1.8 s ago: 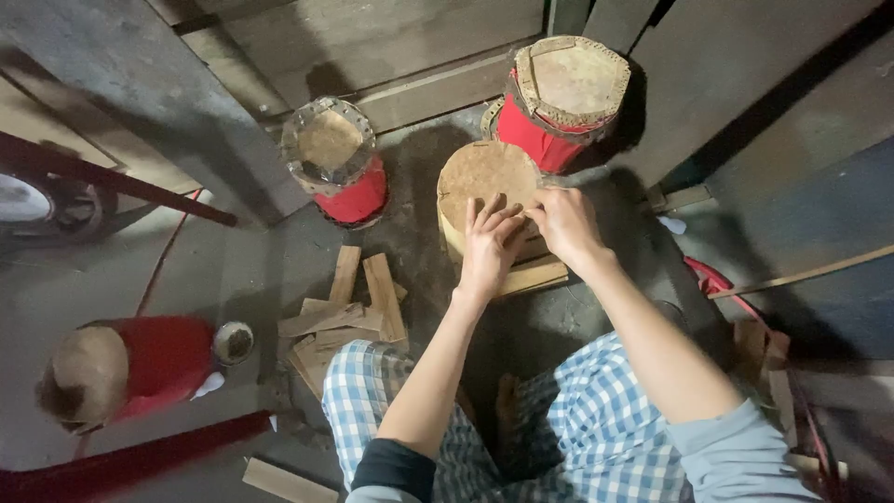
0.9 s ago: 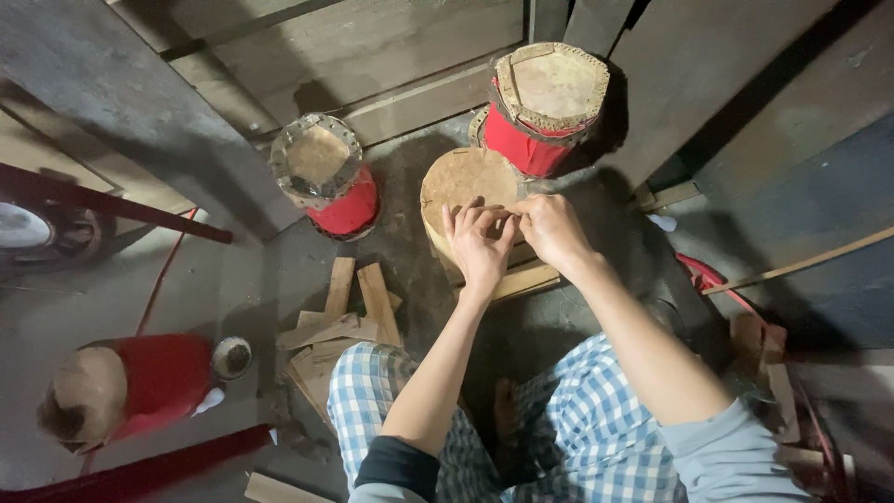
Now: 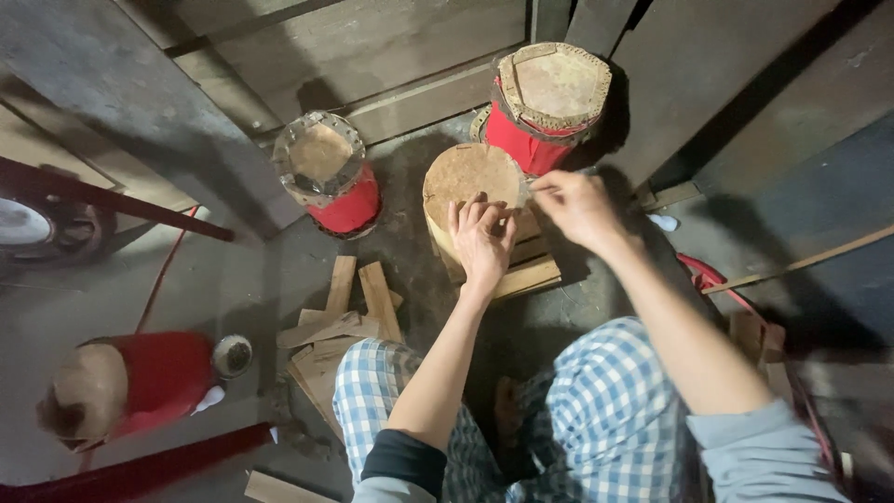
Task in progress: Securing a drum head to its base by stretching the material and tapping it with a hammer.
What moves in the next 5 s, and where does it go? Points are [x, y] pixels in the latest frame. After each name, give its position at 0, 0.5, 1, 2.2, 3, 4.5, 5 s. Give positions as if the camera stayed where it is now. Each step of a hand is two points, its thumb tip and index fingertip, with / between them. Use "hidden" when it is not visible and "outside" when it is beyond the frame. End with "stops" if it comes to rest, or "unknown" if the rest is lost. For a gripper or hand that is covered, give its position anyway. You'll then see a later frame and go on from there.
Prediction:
claw hammer with wooden handle: hidden [610, 386] [612, 384] [545, 202] [535, 210] stops
right hand: [538, 197]/[531, 191] [597, 391]/[601, 367] [612, 387]/[627, 396] [565, 234]/[559, 211] [555, 241]/[547, 213] [557, 236]/[548, 204] [556, 246]/[547, 212]

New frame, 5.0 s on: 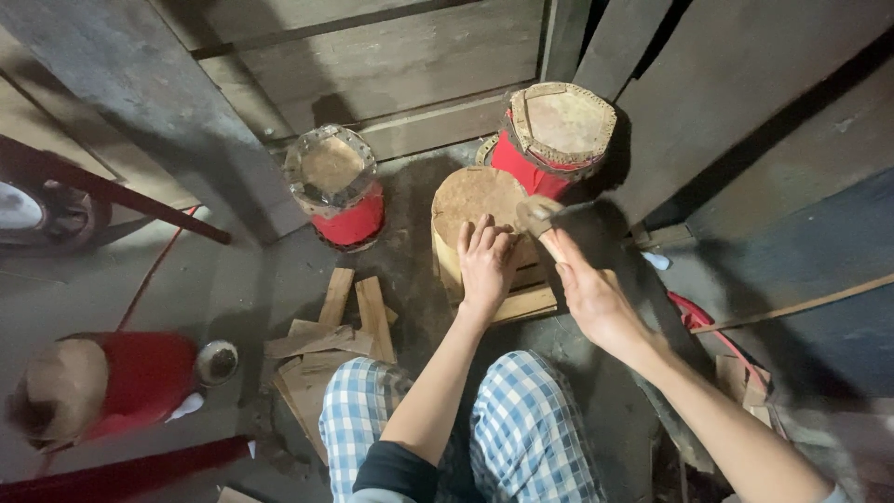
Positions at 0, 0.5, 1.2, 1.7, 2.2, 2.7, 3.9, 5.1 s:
claw hammer with wooden handle: [546, 233] [544, 238] [545, 241] [548, 239] [553, 241] [558, 240] [549, 236] [579, 230]
right hand: [565, 271]/[558, 237] [560, 268]/[552, 233] [554, 265]/[547, 229] [563, 269]/[557, 235] [568, 271]/[563, 242] [568, 273]/[564, 245] [559, 267]/[550, 232] [593, 269]/[584, 237]

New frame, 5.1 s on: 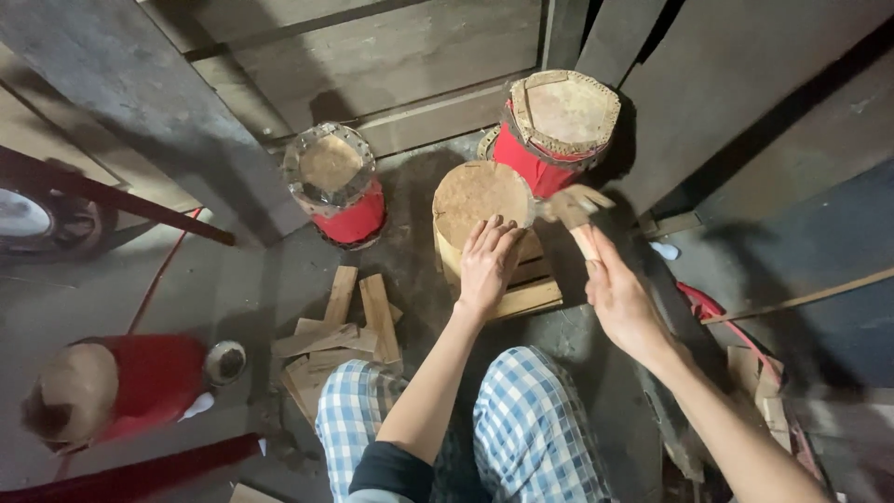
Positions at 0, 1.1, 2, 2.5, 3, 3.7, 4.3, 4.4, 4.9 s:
claw hammer with wooden handle: [580, 228] [639, 411] hidden hidden hidden hidden hidden hidden hidden
left hand: [520, 246]/[523, 231] [530, 244]/[527, 235] [527, 250]/[525, 235] [527, 246]/[526, 237] [526, 244]/[525, 235] [525, 247]/[523, 234] [524, 255]/[527, 232] [508, 225]/[505, 201] [462, 172]/[465, 170]
right hand: [595, 267]/[586, 235] [540, 237]/[542, 222] [536, 229]/[534, 225] [534, 231]/[533, 228] [529, 232]/[530, 230] [529, 232]/[527, 227] [534, 229]/[530, 229] [533, 231]/[528, 228] [529, 235]/[529, 239]

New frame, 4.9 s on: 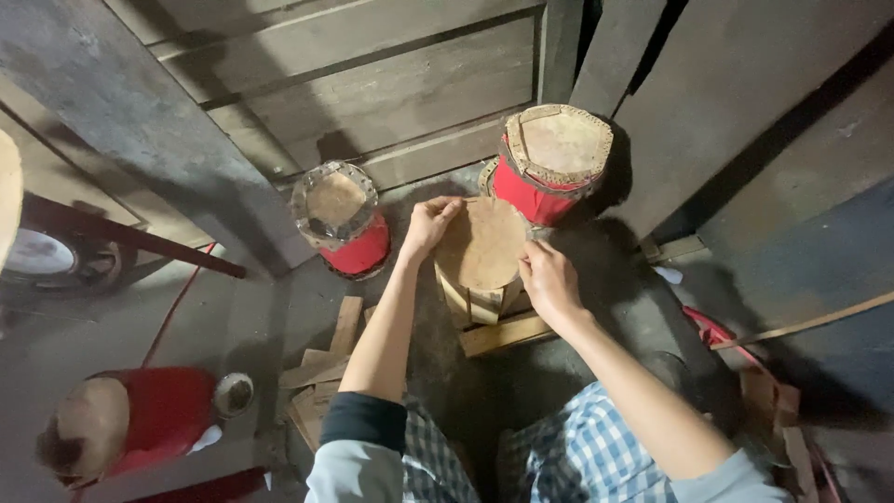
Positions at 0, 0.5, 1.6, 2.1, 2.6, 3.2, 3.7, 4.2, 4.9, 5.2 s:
left hand: [459, 202]/[462, 201] [457, 206]/[462, 207] [453, 197]/[442, 223] [446, 215]/[443, 236] [444, 218]/[442, 227] [446, 227]/[450, 227] [434, 223]/[419, 213] [424, 254]/[441, 268] [417, 253]/[415, 269] [450, 268]/[446, 258]
right hand: [523, 261]/[523, 265] [521, 263]/[520, 255] [515, 255]/[537, 256] [514, 242]/[530, 238] [512, 245]/[535, 237] [508, 251]/[528, 243] [507, 238]/[526, 245] [500, 247]/[523, 239] [496, 238]/[532, 230] [520, 227]/[534, 200]

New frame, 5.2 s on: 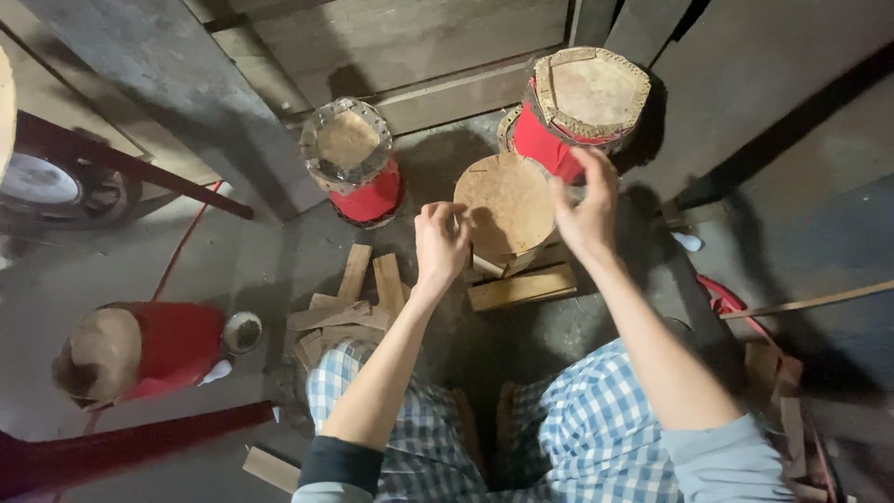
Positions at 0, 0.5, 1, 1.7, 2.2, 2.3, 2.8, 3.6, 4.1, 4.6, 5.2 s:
right hand: [551, 180]/[570, 151] [479, 232]/[474, 217] [479, 231]/[478, 227] [486, 231]/[481, 228] [480, 233]/[476, 228] [478, 231]/[475, 225] [476, 232]/[475, 229] [468, 224]/[481, 225] [469, 225]/[484, 223] [468, 220]/[483, 231] [468, 222]/[483, 234]

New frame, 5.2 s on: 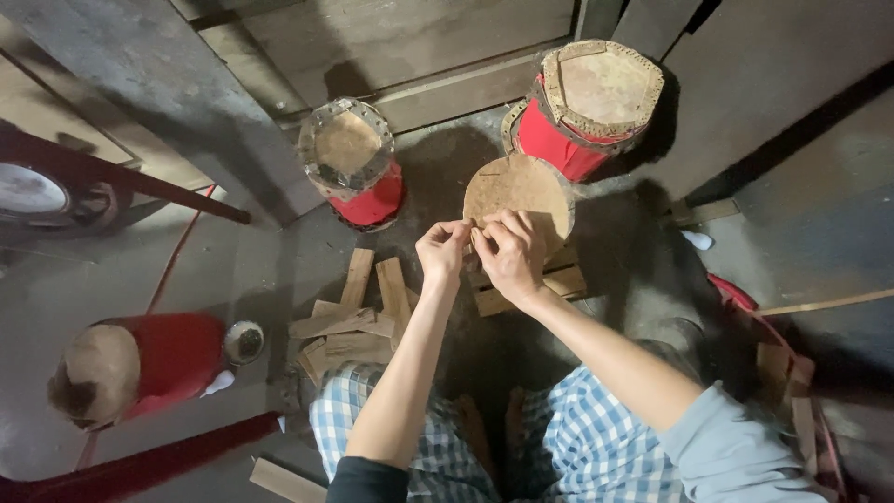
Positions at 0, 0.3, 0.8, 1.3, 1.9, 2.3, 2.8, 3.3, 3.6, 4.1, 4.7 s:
left hand: [466, 219]/[464, 226] [464, 221]/[463, 226] [463, 236]/[463, 230] [478, 235]/[475, 229] [487, 233]/[483, 228] [489, 174]/[481, 155] [527, 159]/[527, 153] [525, 163]/[522, 155] [524, 158]/[519, 157] [524, 159]/[517, 136] [567, 205]/[570, 198]
right hand: [471, 231]/[487, 244] [472, 231]/[485, 244] [506, 218]/[497, 210] [585, 195]/[588, 190] [575, 182]/[579, 187] [578, 190]/[581, 186] [573, 199]/[577, 190] [573, 200]/[580, 191] [573, 205]/[581, 186] [568, 205]/[575, 187] [574, 204]/[580, 182]

